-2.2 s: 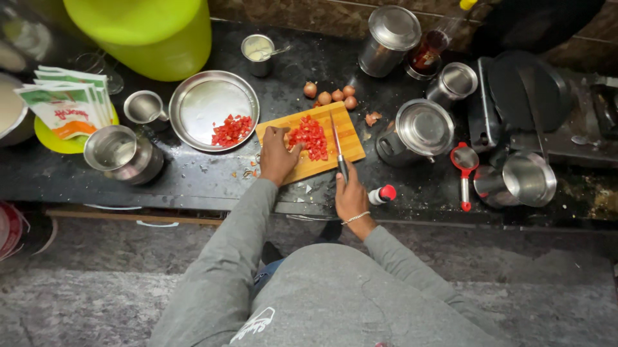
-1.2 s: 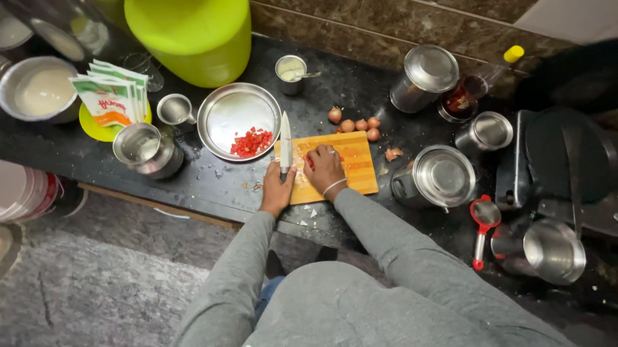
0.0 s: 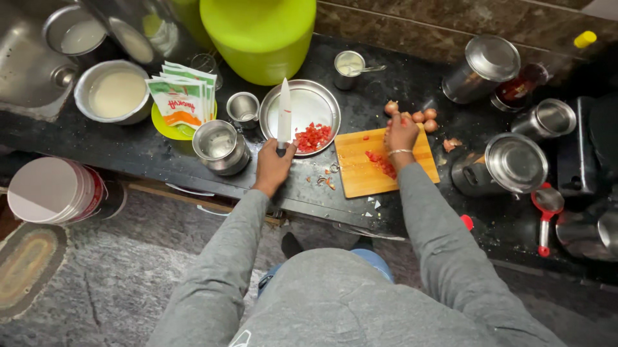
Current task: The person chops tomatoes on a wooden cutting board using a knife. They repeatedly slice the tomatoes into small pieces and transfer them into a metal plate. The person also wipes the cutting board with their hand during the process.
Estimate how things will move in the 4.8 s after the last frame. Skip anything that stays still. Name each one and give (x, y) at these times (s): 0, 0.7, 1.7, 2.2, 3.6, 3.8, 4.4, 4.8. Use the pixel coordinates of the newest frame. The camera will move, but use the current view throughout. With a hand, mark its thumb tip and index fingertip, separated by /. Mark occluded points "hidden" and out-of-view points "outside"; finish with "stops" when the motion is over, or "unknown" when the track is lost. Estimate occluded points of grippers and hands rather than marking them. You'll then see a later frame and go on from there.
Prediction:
kitchen knife with black handle: (284, 118) (268, 115) (355, 130) (353, 131) (334, 104) (296, 99) (268, 113) (288, 110)
chopped red tomato pieces: (384, 160) (387, 158) (380, 159) (377, 153) (422, 141) (388, 126) (300, 130) (321, 125)
left hand: (297, 143)/(287, 150) (277, 144)/(268, 149) (354, 155)/(351, 145) (351, 156)/(348, 149) (335, 134)/(329, 132) (306, 130)/(299, 132) (279, 140)/(273, 141) (295, 137)/(287, 140)
right hand: (394, 109)/(390, 121) (294, 134)/(294, 131) (366, 169)/(391, 143) (369, 152)/(373, 147) (434, 121)/(424, 136) (396, 102)/(391, 117) (301, 129)/(303, 126) (293, 146)/(288, 136)

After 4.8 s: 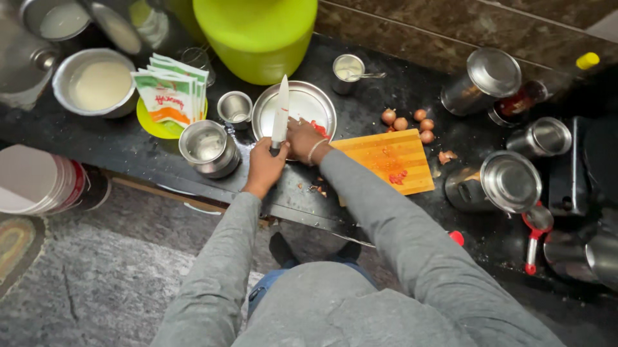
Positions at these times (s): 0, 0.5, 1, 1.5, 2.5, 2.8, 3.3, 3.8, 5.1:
kitchen knife with black handle: (281, 115) (339, 128) (366, 141) stops
left hand: (287, 144)/(279, 146) (336, 157)/(330, 153) (356, 170)/(353, 164) stops
right hand: (285, 151)/(280, 140) (399, 172)/(407, 167) (390, 155)/(388, 154) (399, 180)/(401, 175) (401, 203)/(393, 192) (402, 192)/(397, 190) (402, 191)/(408, 175) (396, 204)/(388, 193) (403, 204)/(396, 194)

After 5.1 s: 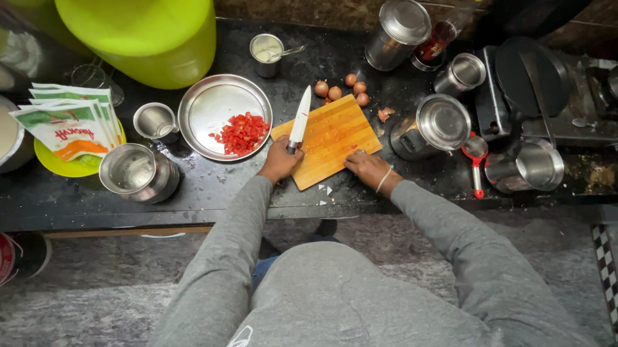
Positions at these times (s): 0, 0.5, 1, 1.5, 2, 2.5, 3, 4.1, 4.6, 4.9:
kitchen knife with black handle: (299, 120) (294, 115) (217, 98) (271, 116) (317, 128) (314, 125) (314, 126) (224, 109) (358, 99) (380, 110)
small onion: (321, 88) (321, 88) (321, 88) (321, 88) (321, 88) (321, 88) (321, 88) (321, 88) (321, 88) (329, 77)
left hand: (300, 152)/(297, 146) (298, 149)/(293, 146) (238, 132)/(235, 133) (277, 150)/(273, 149) (312, 158)/(310, 154) (313, 158)/(309, 153) (313, 159)/(310, 154) (237, 137)/(233, 142) (345, 122)/(338, 120) (332, 78)/(321, 85)
right hand: (354, 168)/(345, 161) (345, 152)/(342, 151) (266, 121)/(263, 113) (328, 132)/(325, 126) (356, 156)/(353, 153) (364, 146)/(361, 146) (352, 167)/(356, 165) (264, 128)/(257, 118) (348, 143)/(351, 144) (367, 145)/(377, 144)

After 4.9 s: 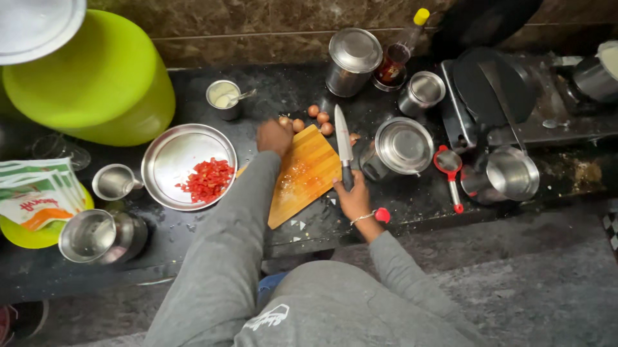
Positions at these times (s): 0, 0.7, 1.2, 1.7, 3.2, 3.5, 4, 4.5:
kitchen knife with black handle: (344, 145) (333, 152) (295, 170) (292, 176) (306, 178) (316, 170) (291, 169) (304, 148)
small onion: (284, 123) (287, 153) (276, 174) (277, 171) (276, 168) (260, 162) (239, 164) (263, 149)
left hand: (290, 121)/(282, 128) (290, 159)/(283, 141) (281, 177)/(273, 165) (284, 174)/(274, 162) (281, 171)/(275, 162) (267, 161)/(259, 153) (236, 161)/(239, 155) (271, 150)/(266, 143)
right hand: (336, 182)/(347, 178) (331, 178)/(337, 172) (301, 191)/(305, 178) (298, 198)/(303, 180) (313, 204)/(319, 186) (319, 200)/(327, 184) (295, 190)/(302, 173) (313, 173)/(316, 156)

